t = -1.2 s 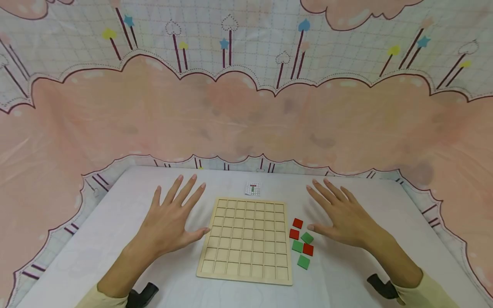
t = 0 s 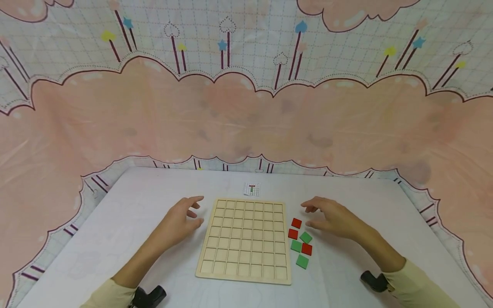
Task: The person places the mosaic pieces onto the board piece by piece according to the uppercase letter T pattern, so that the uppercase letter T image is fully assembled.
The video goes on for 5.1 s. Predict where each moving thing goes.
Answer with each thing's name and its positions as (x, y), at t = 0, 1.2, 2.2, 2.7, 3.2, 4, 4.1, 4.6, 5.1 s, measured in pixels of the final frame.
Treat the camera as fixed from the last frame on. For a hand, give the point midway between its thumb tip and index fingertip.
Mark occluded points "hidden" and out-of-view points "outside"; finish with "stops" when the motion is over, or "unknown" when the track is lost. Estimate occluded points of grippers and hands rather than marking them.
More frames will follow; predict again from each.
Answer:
red square tile: (297, 222) (296, 223) (295, 222) (295, 222) (295, 221) (285, 214) (284, 214) (277, 210) (268, 208)
left hand: (198, 208) (206, 226) stops
right hand: (299, 215) (291, 225) (290, 225) (290, 225) (291, 224) (280, 217) (278, 216) (271, 213) (262, 211)

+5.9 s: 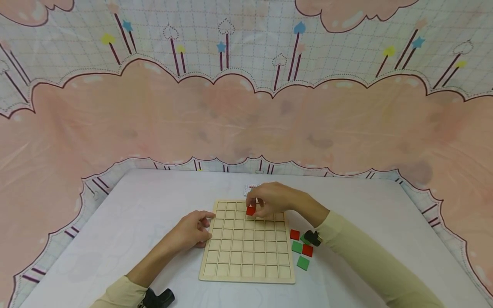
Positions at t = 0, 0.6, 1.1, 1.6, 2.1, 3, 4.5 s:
red square tile: (250, 210) (242, 213) stops
right hand: (245, 212) (237, 214) (235, 215) (235, 215) (235, 214) (254, 216) (286, 230)

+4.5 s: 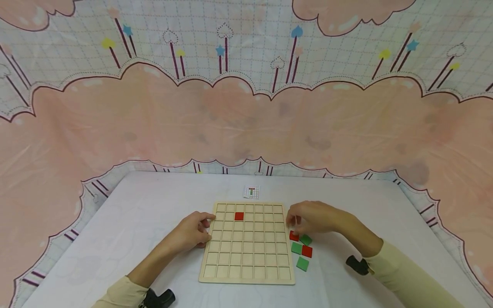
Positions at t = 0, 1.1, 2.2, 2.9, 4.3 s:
red square tile: (294, 236) (295, 235) (295, 233) (293, 229) (277, 220)
right hand: (285, 231) (290, 236) (290, 236) (288, 232) (272, 222)

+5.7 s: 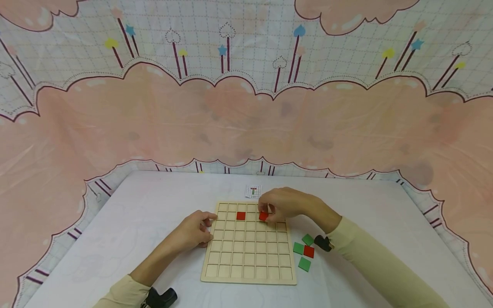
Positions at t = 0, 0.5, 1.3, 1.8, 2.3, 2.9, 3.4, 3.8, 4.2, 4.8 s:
red square tile: (263, 216) (257, 216) (252, 216) stops
right hand: (258, 219) (253, 218) (246, 218) (245, 217) (246, 216) (256, 215) (263, 218) (269, 223) (277, 227) (284, 232)

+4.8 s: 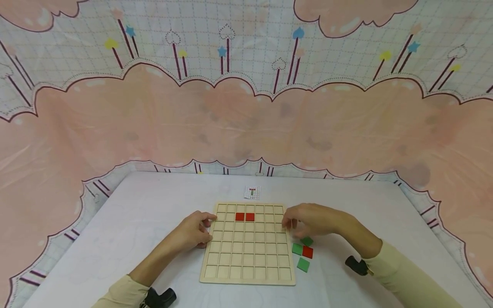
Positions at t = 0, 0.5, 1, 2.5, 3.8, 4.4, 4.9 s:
red square tile: (307, 252) (307, 252) (307, 252) (308, 251) (308, 247) (303, 237) (294, 229)
right hand: (283, 232) (291, 241) (297, 249) (304, 252) (302, 249) (298, 240) (290, 231)

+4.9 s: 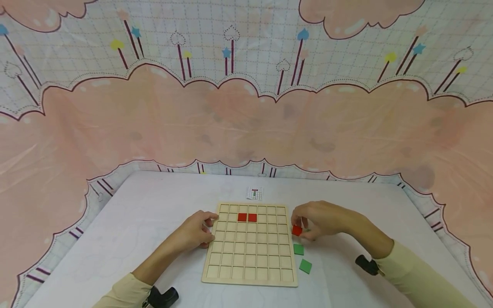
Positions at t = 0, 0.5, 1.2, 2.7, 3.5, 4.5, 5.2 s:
red square tile: (297, 230) (290, 225) (281, 220) (266, 218) (263, 218) stops
right hand: (293, 232) (285, 227) (276, 223) (260, 221) (256, 219) (261, 217) (277, 220)

